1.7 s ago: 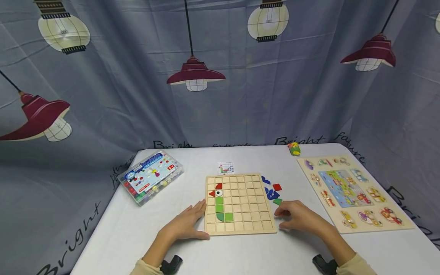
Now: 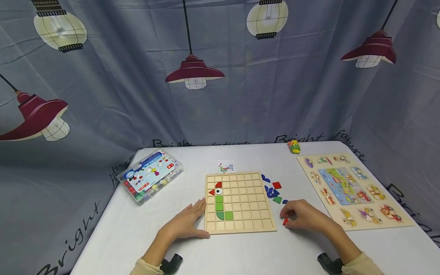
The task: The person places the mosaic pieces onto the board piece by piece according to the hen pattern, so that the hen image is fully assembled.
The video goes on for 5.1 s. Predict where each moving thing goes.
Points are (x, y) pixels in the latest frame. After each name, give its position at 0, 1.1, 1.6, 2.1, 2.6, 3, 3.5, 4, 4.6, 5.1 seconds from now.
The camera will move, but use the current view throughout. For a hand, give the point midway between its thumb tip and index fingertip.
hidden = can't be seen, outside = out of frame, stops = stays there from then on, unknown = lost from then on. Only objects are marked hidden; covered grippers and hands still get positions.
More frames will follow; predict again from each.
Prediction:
red triangle mosaic piece: (286, 222) (235, 223) (229, 225) stops
right hand: (287, 225) (237, 226) (231, 230) (230, 231) (233, 230) (241, 222) (257, 215) (278, 205) (282, 201) (285, 195)

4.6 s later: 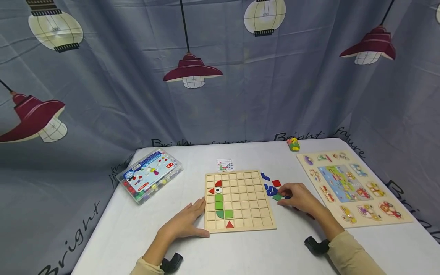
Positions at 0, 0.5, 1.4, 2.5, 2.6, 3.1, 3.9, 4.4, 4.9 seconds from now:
green quarter-circle mosaic piece: (278, 197) (281, 195) (282, 193) (250, 206) (247, 208) (240, 213) stops
right hand: (282, 200) (285, 193) (286, 196) (255, 208) (252, 210) (245, 214) (242, 213) stops

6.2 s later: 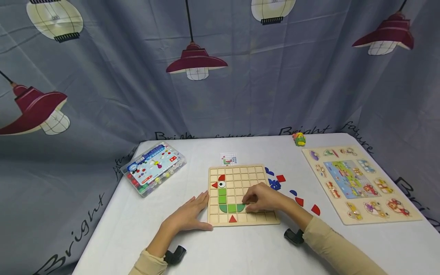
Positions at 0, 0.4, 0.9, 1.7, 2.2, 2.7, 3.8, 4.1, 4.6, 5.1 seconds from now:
red quarter-circle mosaic piece: hidden hidden hidden (299, 202) (299, 201) (299, 202) (277, 197) (269, 199) (256, 201) (245, 202)
right hand: (249, 208) (264, 205) (293, 201) (304, 205) (305, 205) (305, 205) (282, 200) (275, 201) (262, 203) (250, 204)

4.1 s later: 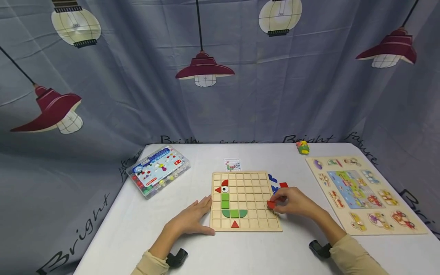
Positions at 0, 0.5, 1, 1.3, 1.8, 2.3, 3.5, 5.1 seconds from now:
red quarter-circle mosaic piece: (271, 205) (259, 206) (247, 207) (240, 205) (234, 204) stops
right hand: (277, 208) (264, 209) (252, 209) (245, 207) (239, 206) (240, 207) (244, 205) (287, 187)

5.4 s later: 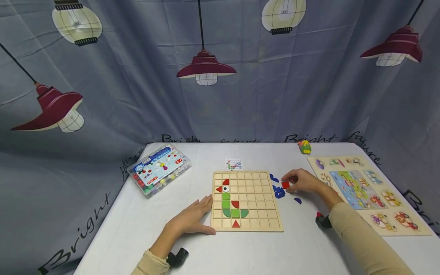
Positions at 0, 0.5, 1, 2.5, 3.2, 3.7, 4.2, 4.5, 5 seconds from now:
red square mosaic piece: (285, 185) (286, 185) (286, 186) (277, 197) (261, 200) (250, 202) (243, 204) stops
right hand: (289, 186) (289, 187) (289, 188) (280, 199) (265, 203) (254, 206) (247, 207) stops

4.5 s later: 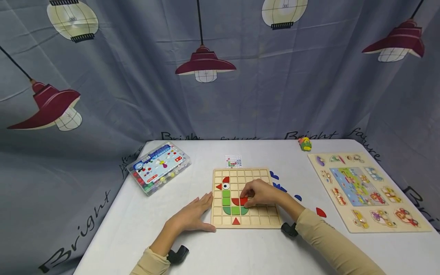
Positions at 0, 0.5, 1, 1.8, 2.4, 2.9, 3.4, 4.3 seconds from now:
right hand: (247, 204) (248, 204) (250, 203) (273, 201) (308, 203) (321, 212) stops

